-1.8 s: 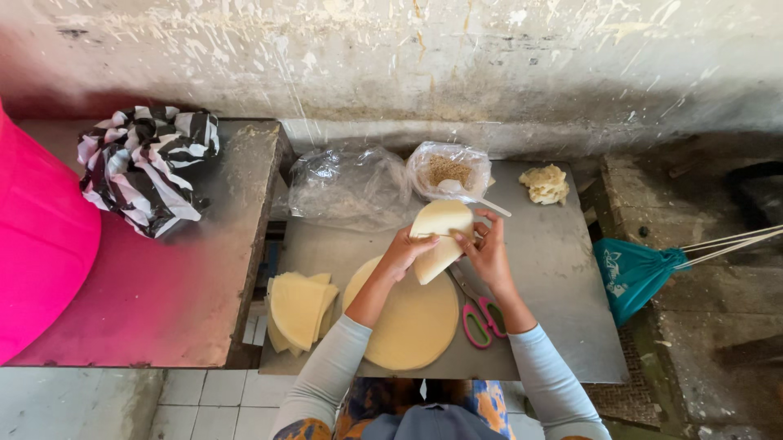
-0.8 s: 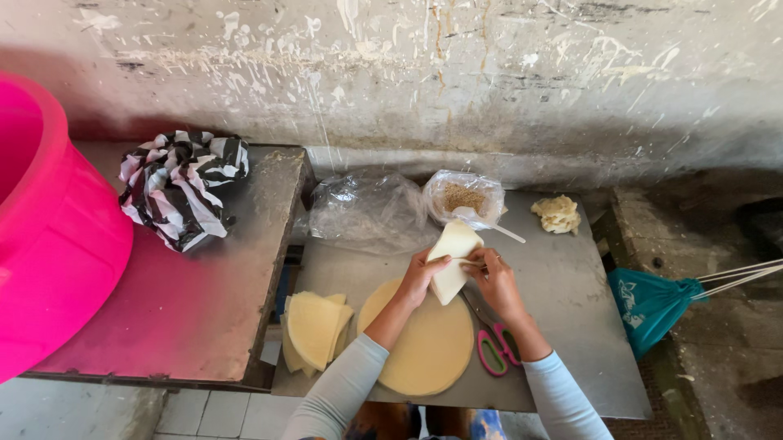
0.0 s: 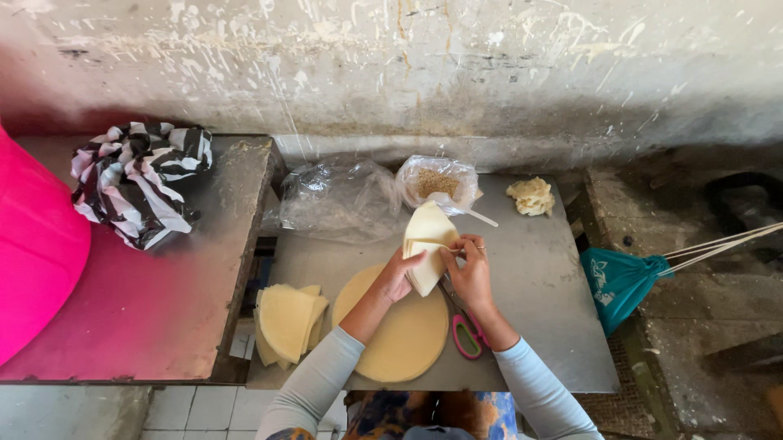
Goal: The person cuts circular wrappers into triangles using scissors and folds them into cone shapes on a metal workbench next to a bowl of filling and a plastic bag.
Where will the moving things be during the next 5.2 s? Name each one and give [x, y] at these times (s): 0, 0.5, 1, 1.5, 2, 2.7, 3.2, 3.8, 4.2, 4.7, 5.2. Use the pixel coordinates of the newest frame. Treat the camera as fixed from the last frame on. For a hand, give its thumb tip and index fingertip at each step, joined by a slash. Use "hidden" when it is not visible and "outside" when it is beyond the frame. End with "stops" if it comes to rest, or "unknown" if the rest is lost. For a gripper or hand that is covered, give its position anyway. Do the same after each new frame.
pink and green scissors: [462, 321] [462, 321] [462, 321] [462, 321] [462, 321] [471, 332] [480, 370] [444, 389] [444, 377] [440, 379] [437, 376]
folded bunch of pastry wrappers: [428, 246] [409, 252] [412, 256] [414, 256] [415, 256] [421, 266] [403, 298] [399, 311] [395, 308] [392, 310] [389, 314]
left hand: [424, 251]/[432, 237] [402, 262]/[411, 247] [408, 263]/[418, 247] [410, 257]/[420, 243] [410, 257]/[418, 243] [412, 273]/[422, 252] [387, 306]/[406, 279] [384, 316]/[403, 287] [382, 311]/[401, 283] [384, 315]/[401, 286] [385, 321]/[401, 283]
right hand: [442, 248]/[451, 248] [434, 267]/[437, 256] [428, 269]/[428, 260] [428, 262]/[432, 258] [435, 259]/[442, 252] [480, 350]/[495, 333] [493, 417]/[461, 399] [453, 431]/[451, 403] [455, 414]/[464, 395] [444, 402]/[455, 401] [437, 404]/[452, 391]

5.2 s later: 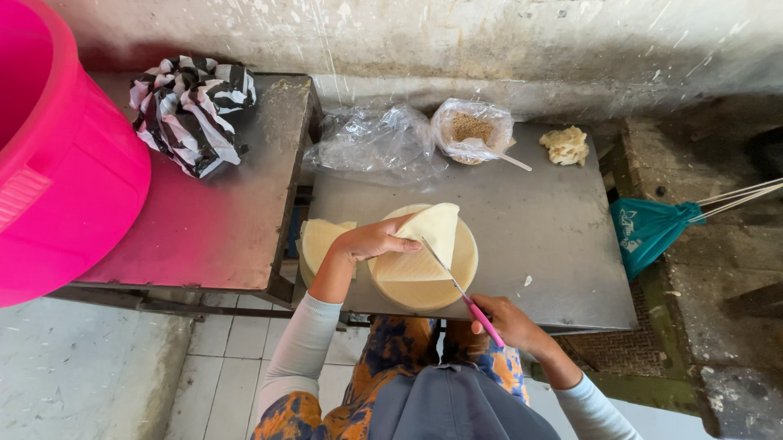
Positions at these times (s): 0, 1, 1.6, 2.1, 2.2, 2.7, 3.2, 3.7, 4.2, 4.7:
pink and green scissors: [466, 299] [454, 304] [450, 302] [446, 300] [446, 301] [444, 300] [451, 302] [430, 309] [439, 297] [437, 300]
folded bunch of pastry wrappers: [422, 243] [413, 263] [412, 268] [410, 271] [408, 273] [392, 296] [382, 228] [392, 217] [395, 227] [388, 228]
left hand: [419, 248]/[434, 216] [417, 261]/[429, 249] [413, 266]/[425, 259] [410, 269]/[422, 264] [409, 270]/[421, 264] [398, 283]/[414, 272] [364, 222]/[374, 208] [369, 218]/[376, 202] [369, 227]/[371, 207] [360, 228]/[358, 204]
right hand: [464, 326]/[477, 319] [461, 328]/[468, 332] [453, 322]/[460, 328] [449, 318]/[457, 324] [451, 319]/[457, 325] [447, 316]/[460, 332] [466, 341]/[430, 329] [449, 337]/[415, 342] [481, 323]/[424, 337] [461, 329]/[444, 345]

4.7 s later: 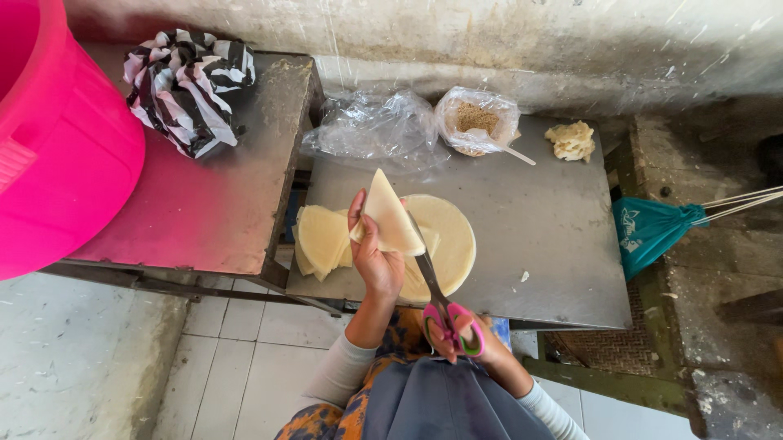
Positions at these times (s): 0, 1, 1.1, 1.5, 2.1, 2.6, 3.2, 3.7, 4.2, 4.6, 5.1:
pink and green scissors: [437, 293] [434, 296] [435, 297] [433, 285] [435, 291] [427, 292] [423, 303] [432, 289] [437, 288] [488, 251] [491, 250]
folded bunch of pastry wrappers: [390, 219] [408, 241] [410, 243] [406, 236] [409, 246] [401, 245] [385, 252] [391, 263] [388, 259] [402, 262] [407, 254]
left hand: [362, 218]/[360, 193] [381, 234]/[389, 205] [383, 234]/[391, 209] [378, 234]/[382, 206] [387, 239]/[396, 215] [382, 235]/[391, 210] [369, 231]/[387, 211] [380, 243]/[395, 225] [379, 238]/[391, 220] [394, 242]/[408, 226] [386, 237]/[394, 215]
right hand: [460, 324]/[442, 338] [472, 334]/[420, 341] [477, 332]/[417, 339] [470, 314]/[431, 331] [474, 320]/[423, 326] [448, 333]/[423, 332] [453, 348]/[414, 342] [454, 326]/[422, 325] [444, 314]/[433, 320] [488, 270]/[504, 267] [489, 260]/[497, 244]

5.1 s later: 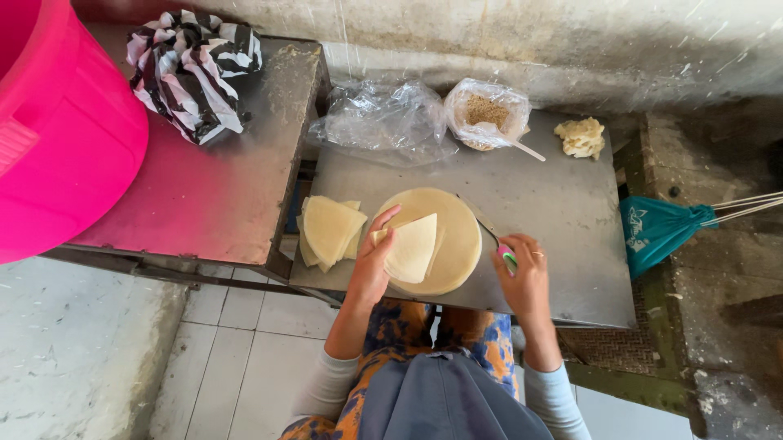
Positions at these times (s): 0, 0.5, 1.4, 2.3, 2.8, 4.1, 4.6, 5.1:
folded bunch of pastry wrappers: [412, 247] [418, 243] [428, 255] [469, 317] [443, 322] [419, 253] [414, 231] [328, 219]
triangular wrapper piece: [414, 229] [414, 229] [414, 229] [414, 229] [414, 229] [430, 228] [418, 226] hidden
left hand: [392, 229]/[399, 207] [377, 247]/[405, 214] [392, 246]/[421, 213] [441, 261]/[463, 288] [412, 264]/[461, 296] [422, 238]/[412, 217] [412, 233]/[400, 224] [313, 213]/[308, 221]
right hand: [495, 255]/[503, 238] [425, 281]/[421, 253] [459, 258]/[454, 252] [448, 315]/[442, 315] [436, 320]/[425, 268] [425, 251]/[445, 240] [428, 245]/[444, 235] [428, 246]/[441, 233]

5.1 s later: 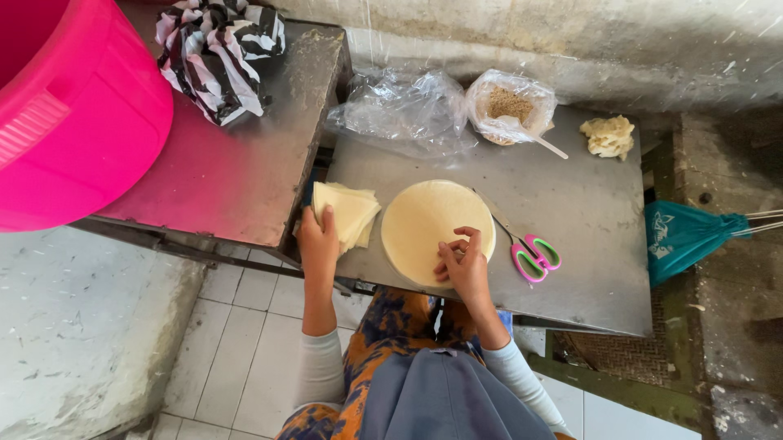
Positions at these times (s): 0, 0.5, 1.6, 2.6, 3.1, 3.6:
left hand: [329, 205]/[324, 213] [351, 254]/[321, 231] [413, 276]/[410, 259] [418, 233]/[406, 232] [420, 239]/[408, 233] [433, 234]/[425, 202]
right hand: [441, 244]/[455, 233] [424, 289]/[425, 276] [430, 271]/[433, 267] [462, 237]/[473, 236] stops

